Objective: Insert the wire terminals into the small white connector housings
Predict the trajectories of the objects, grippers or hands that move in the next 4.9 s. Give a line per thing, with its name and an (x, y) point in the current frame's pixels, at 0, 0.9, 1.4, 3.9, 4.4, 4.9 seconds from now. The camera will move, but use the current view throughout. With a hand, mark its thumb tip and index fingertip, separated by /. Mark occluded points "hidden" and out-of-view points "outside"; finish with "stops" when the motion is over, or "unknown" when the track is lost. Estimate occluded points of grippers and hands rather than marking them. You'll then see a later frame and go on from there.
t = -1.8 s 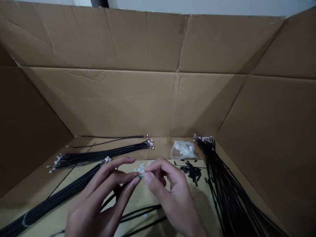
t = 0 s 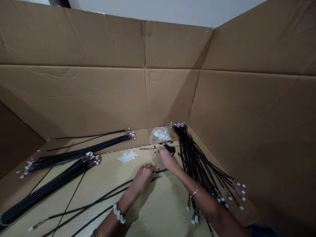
black cable with colored wire ends: (101, 198) (81, 175) (73, 168) outside (16, 229) (91, 165)
left hand: (159, 175)/(158, 168) (139, 150)/(139, 147) (130, 147)/(132, 150) (111, 153)/(109, 150) (129, 152)/(128, 151) (122, 150)/(125, 160)

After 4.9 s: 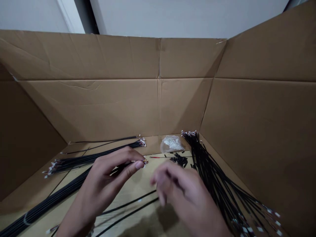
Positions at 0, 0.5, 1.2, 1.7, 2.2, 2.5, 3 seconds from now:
black cable with colored wire ends: (115, 174) (93, 177) (118, 164) (116, 164) (114, 167) (109, 170) (112, 165)
short black tube sleeve: hidden hidden (146, 149) (138, 153) (135, 158) (135, 161) (139, 156)
left hand: (142, 160)/(144, 171) (143, 156)/(146, 161) (132, 158)/(135, 164) (136, 161)/(136, 159) (130, 162)/(131, 164) (132, 162)/(132, 161) (126, 163)/(131, 162)
right hand: (154, 161)/(154, 182) (146, 145)/(154, 163) (147, 144)/(146, 148) (138, 151)/(137, 153) (135, 155)/(133, 158) (135, 158)/(130, 161) (139, 155)/(138, 159)

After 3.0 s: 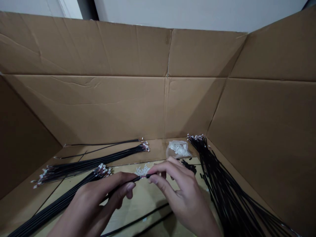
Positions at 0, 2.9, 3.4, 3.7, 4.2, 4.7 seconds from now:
black cable with colored wire ends: (114, 191) (111, 201) (111, 204) (110, 206) (110, 209) (32, 231)
left hand: (132, 187)/(138, 184) (125, 195)/(134, 195) unknown

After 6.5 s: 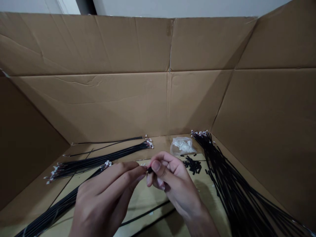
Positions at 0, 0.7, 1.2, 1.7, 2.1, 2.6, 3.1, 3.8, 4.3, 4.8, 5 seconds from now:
black cable with colored wire ends: (59, 218) (57, 218) (127, 173) (122, 177) (65, 213) (68, 214) (124, 176) (113, 179) (115, 185) (133, 186) (133, 186)
short black tube sleeve: (150, 170) (145, 172) (146, 167) (150, 163) (149, 170) (151, 175) (141, 173) (146, 167) (152, 175) (149, 183) (151, 182)
left hand: (134, 173)/(147, 175) (140, 171)/(142, 177) (144, 174)/(145, 166) (141, 172)/(150, 166) (143, 170)/(148, 177) (147, 176)/(149, 189) (146, 178)/(146, 175) (138, 170)/(138, 174) (145, 175)/(143, 176) (149, 181)/(150, 180) (149, 184)/(152, 180)
right hand: (151, 159)/(149, 168) (143, 172)/(141, 176) (146, 158)/(148, 172) (150, 152)/(152, 167) (149, 157)/(151, 172) (150, 163)/(152, 175) (145, 163)/(147, 180) (147, 159)/(147, 170) (152, 174)/(149, 174) (152, 180)/(157, 192) (152, 180)/(160, 190)

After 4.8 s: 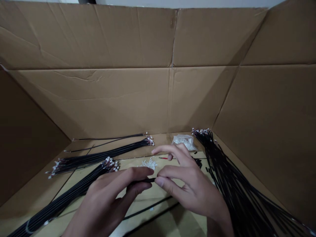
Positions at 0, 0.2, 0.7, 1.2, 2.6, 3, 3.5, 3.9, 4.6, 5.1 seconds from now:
black cable with colored wire ends: (134, 183) (134, 183) (128, 180) (66, 192) (119, 173) (112, 179) (113, 184) (119, 182) (119, 177) (120, 180)
short black tube sleeve: (151, 180) (153, 179) (154, 173) (125, 142) hidden hidden hidden hidden hidden hidden
small white connector housing: hidden hidden hidden (153, 161) (162, 153) (162, 152) (156, 159) (155, 160) (157, 158) hidden
left hand: (151, 179)/(151, 177) (151, 181)/(154, 177) (142, 174)/(145, 168) (124, 149)/(128, 142) (142, 160)/(144, 171) (142, 162)/(145, 164) (142, 167)/(138, 161) (146, 165)/(141, 155) (141, 159)/(141, 149) (146, 163)/(143, 154)
right hand: (154, 177)/(158, 189) (154, 177)/(161, 187) (166, 163)/(168, 177) (149, 162)/(150, 159) (162, 152)/(163, 150) (164, 152)/(166, 152) (151, 160)/(158, 160) (148, 166)/(156, 160) (154, 155)/(157, 151) (149, 153)/(152, 156)

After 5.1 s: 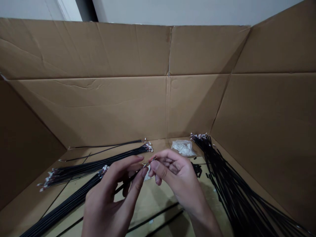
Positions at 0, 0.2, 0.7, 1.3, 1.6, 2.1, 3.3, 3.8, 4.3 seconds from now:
black cable with colored wire ends: (118, 190) (121, 187) (81, 226) (78, 231) (72, 234) (67, 233) (65, 225) (66, 223) (67, 222)
left hand: (145, 170)/(141, 161) (146, 167)/(146, 162) (150, 164)/(150, 166) (149, 161)/(148, 158) (149, 160)/(149, 160) (148, 163)/(144, 171) (151, 173)/(145, 178) (150, 172)/(144, 179) (148, 168)/(146, 178)
right hand: (148, 160)/(150, 164) (148, 161)/(152, 164) (149, 163)/(152, 174) (149, 158)/(152, 161) (148, 158)/(152, 160) (152, 158)/(156, 157) (151, 165)/(153, 170) (151, 167)/(152, 170) (147, 168)/(146, 171)

